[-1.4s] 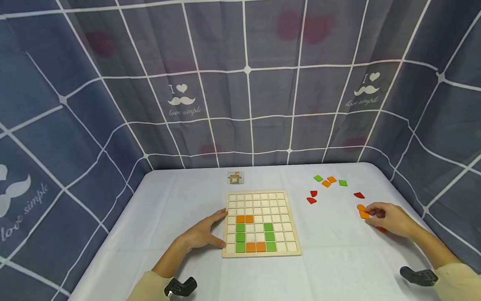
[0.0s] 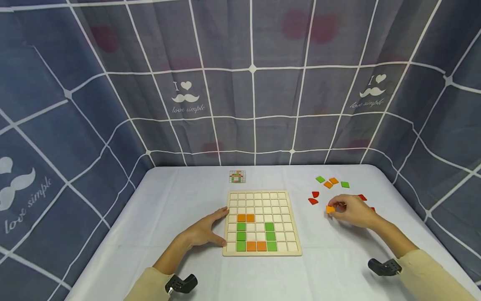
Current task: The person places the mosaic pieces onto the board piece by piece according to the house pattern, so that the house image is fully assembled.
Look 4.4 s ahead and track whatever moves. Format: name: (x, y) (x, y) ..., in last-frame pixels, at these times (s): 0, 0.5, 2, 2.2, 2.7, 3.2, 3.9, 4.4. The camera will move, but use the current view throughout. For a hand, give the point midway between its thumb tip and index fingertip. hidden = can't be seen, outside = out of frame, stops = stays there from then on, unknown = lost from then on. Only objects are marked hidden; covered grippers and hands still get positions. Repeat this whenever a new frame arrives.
orange square tile: (330, 210) (307, 207) (259, 217) stops
right hand: (331, 213) (307, 211) (257, 220) (256, 221) (257, 220) (276, 199) (321, 176) (330, 186)

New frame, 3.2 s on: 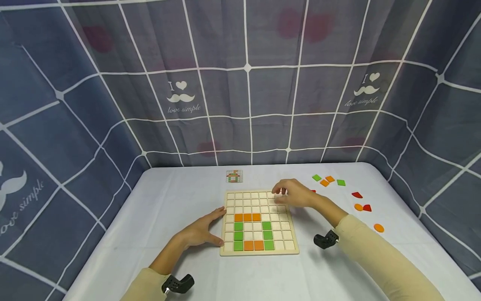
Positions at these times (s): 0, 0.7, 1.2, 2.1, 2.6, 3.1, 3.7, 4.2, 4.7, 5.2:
orange square tile: (324, 182) (324, 182) (324, 182) (326, 176) (302, 178) (283, 192) (269, 214) (265, 217) stops
right hand: (272, 198) (317, 175) (326, 184) (327, 178) (303, 180) (284, 195) (269, 217) (265, 219) (273, 213) (300, 202)

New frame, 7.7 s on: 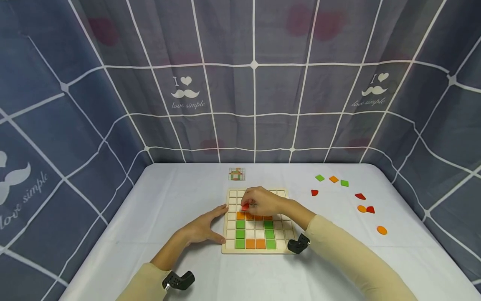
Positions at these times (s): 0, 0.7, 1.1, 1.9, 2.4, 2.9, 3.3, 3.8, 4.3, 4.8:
red quarter-round tile: (246, 207) (233, 214) stops
right hand: (242, 211) (229, 219) (229, 219) (245, 207) (273, 195) (302, 186) (312, 192) (315, 195) (316, 193) (309, 194)

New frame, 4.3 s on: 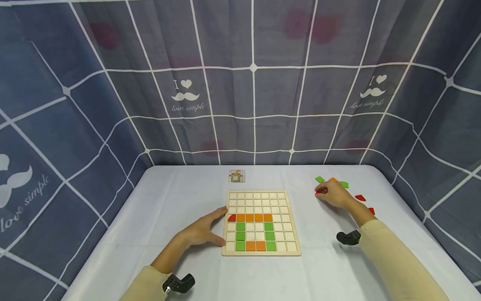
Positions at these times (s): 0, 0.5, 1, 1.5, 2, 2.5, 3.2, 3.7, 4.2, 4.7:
red quarter-round tile: (318, 192) (312, 193) (287, 206) (278, 215) stops
right hand: (316, 195) (309, 196) (284, 210) (275, 220) (273, 221) (271, 221) (284, 209) (310, 192) (334, 185) (329, 183)

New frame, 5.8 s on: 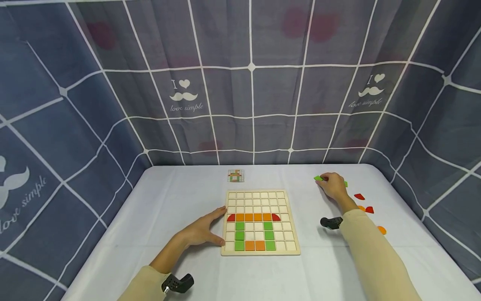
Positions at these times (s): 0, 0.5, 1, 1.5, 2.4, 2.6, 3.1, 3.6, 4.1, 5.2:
green square tile: (318, 178) (319, 179) (318, 174) (304, 173) (275, 184) (269, 188) (256, 199) (251, 208) stops
right hand: (320, 180) (322, 179) (319, 174) (304, 174) (275, 185) (269, 189) (256, 201) (249, 210) (247, 211) (250, 207)

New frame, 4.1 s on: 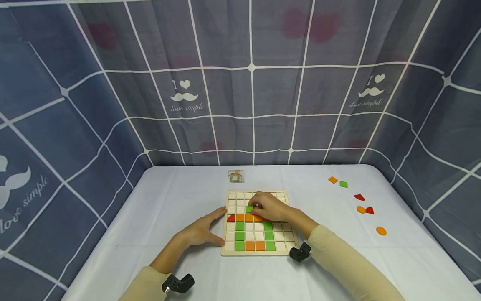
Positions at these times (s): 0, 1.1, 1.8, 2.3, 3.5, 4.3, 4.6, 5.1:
green square tile: (343, 184) (343, 184) (343, 184) (343, 184) (343, 185) (340, 178) (327, 177) (305, 184)
right hand: (247, 212) (250, 208) (286, 179) (324, 167) (345, 186) (341, 180) (327, 180) (306, 187)

